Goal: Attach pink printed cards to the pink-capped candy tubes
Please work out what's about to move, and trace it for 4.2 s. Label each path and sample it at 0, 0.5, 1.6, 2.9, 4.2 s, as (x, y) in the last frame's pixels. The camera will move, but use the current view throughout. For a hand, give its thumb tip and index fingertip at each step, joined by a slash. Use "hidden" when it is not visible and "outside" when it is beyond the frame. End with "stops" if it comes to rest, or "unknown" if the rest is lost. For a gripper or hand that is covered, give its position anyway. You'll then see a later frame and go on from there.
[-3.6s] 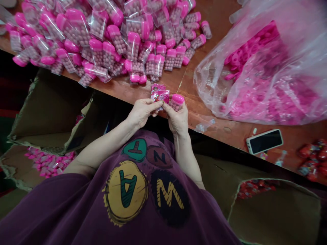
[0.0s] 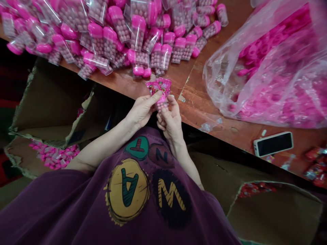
pink-capped candy tube: (162, 105) (164, 105) (157, 99) (155, 102) hidden
left hand: (164, 86)/(166, 98) (168, 95)/(166, 103) (164, 96)/(161, 104) (161, 100)/(159, 106) (103, 87)/(110, 88)
right hand: (160, 107)/(166, 96) (159, 109)/(169, 96) (155, 108)/(162, 97) (152, 112)/(160, 97) (138, 63)/(143, 57)

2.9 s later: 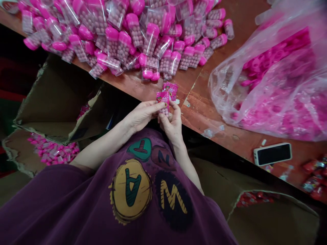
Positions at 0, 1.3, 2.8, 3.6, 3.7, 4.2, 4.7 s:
pink-capped candy tube: hidden hidden (188, 109) (181, 93) (182, 94) (182, 95) (191, 96)
pink printed card sleeve: (171, 91) hidden (171, 93) (169, 93) (170, 93) (170, 93) (180, 89)
left hand: (169, 103)/(166, 109) (113, 87)/(119, 89) (169, 103)/(172, 103) (165, 96)/(167, 98) (164, 95)/(166, 97) (166, 98)/(169, 96) (174, 93)/(175, 93)
right hand: (159, 114)/(166, 101) (148, 67)/(153, 62) (180, 103)/(177, 102) (171, 93)/(177, 98) (172, 93)/(178, 98) (176, 94)/(176, 92) (179, 91)/(179, 95)

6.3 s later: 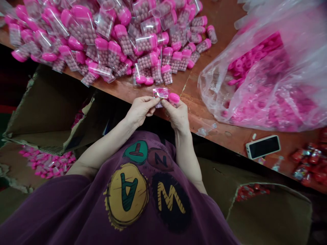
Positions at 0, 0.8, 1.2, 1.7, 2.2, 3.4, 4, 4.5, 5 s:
pink-capped candy tube: (174, 100) (175, 105) (169, 114) (164, 110) (158, 110) (157, 109) (150, 106) (147, 106) (141, 106)
pink printed card sleeve: (160, 95) (161, 102) (155, 100) (155, 99) (154, 95) (155, 103) (148, 99) (144, 101) (140, 103)
left hand: (163, 97)/(159, 104) (163, 98)/(157, 107) (157, 90)/(149, 103) (158, 90)/(151, 105) (159, 92)/(154, 106) (164, 108)/(160, 117) (155, 102)/(150, 111) (151, 103)/(148, 110) (145, 107)/(143, 116)
right hand: (160, 99)/(162, 101) (165, 98)/(162, 107) (167, 111)/(162, 109) (162, 108)/(159, 106) (158, 110)/(164, 99) (157, 114)/(161, 103) (151, 116)/(156, 104) (146, 113)/(153, 103) (141, 113)/(146, 104)

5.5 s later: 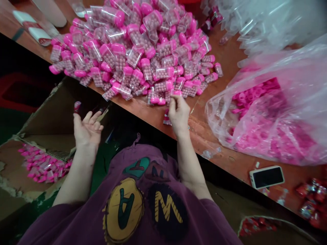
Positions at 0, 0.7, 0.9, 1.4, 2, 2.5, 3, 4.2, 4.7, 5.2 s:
pink-capped candy tube: (177, 96) (185, 101) (194, 115) (180, 117) (196, 123) (188, 130) (190, 133) (181, 131) (178, 132) (174, 133)
pink printed card sleeve: (168, 118) (168, 118) (172, 119) (173, 118) (189, 124) (181, 127) (181, 128) (174, 128) (170, 123) (172, 124)
left hand: (77, 113)/(95, 111) (168, 125)/(174, 122) (172, 124)/(174, 125) (169, 123)/(171, 121) (176, 124)/(176, 118) (178, 125)/(173, 131) (186, 125)/(173, 132) (176, 118)/(167, 129) (172, 113)/(162, 125) (174, 117)/(165, 129)
right hand: (171, 98)/(166, 96) (184, 106)/(185, 100) (188, 116)/(191, 112) (174, 117)/(176, 121) (185, 121)/(188, 126) (179, 128)/(181, 133) (184, 129)/(181, 136) (176, 130)/(172, 128) (177, 135)/(178, 127) (176, 137)/(173, 130)

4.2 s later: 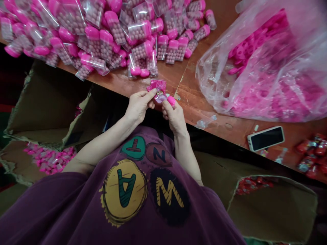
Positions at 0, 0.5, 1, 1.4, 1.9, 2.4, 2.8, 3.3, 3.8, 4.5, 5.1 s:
pink-capped candy tube: (171, 103) (168, 104) (162, 104) (160, 105) (160, 105) (160, 103) (157, 100) (144, 99) hidden hidden hidden
pink printed card sleeve: (156, 94) (152, 89) (153, 89) (154, 93) (155, 94) (159, 98) (156, 96) (143, 96) hidden hidden hidden
pink-capped candy tube: hidden hidden hidden hidden hidden hidden hidden hidden hidden (185, 87) (176, 93)
left hand: (160, 84)/(152, 100) (154, 79)/(148, 97) (157, 83)/(151, 100) (162, 90)/(156, 99) (165, 96)/(159, 105) (166, 103)/(160, 111) (163, 102)/(160, 111) (151, 97)/(147, 107) (72, 100)/(83, 97) (157, 99)/(165, 98) (157, 94)/(156, 97)
right hand: (162, 98)/(160, 100) (163, 104)/(166, 97) (161, 105)/(160, 101) (154, 108)/(163, 96) (154, 109)/(164, 95) (157, 108)/(164, 95) (157, 108)/(162, 95) (143, 105)/(148, 97) (160, 62)/(159, 66) (177, 86)/(184, 84) (166, 92)/(173, 87)

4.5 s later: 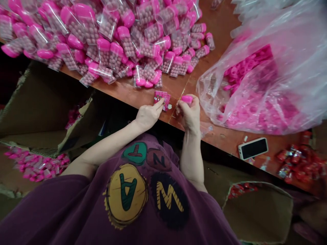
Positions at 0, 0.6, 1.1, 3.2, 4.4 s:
pink-capped candy tube: (186, 101) (177, 105) (173, 102) hidden (168, 116)
left hand: (160, 109)/(167, 109) (160, 106)/(159, 108) (160, 101)/(156, 108) (169, 103)/(161, 112) (159, 94)/(149, 109)
right hand: (180, 100)/(186, 98) (168, 104)/(175, 99) (169, 102)/(169, 97) unknown

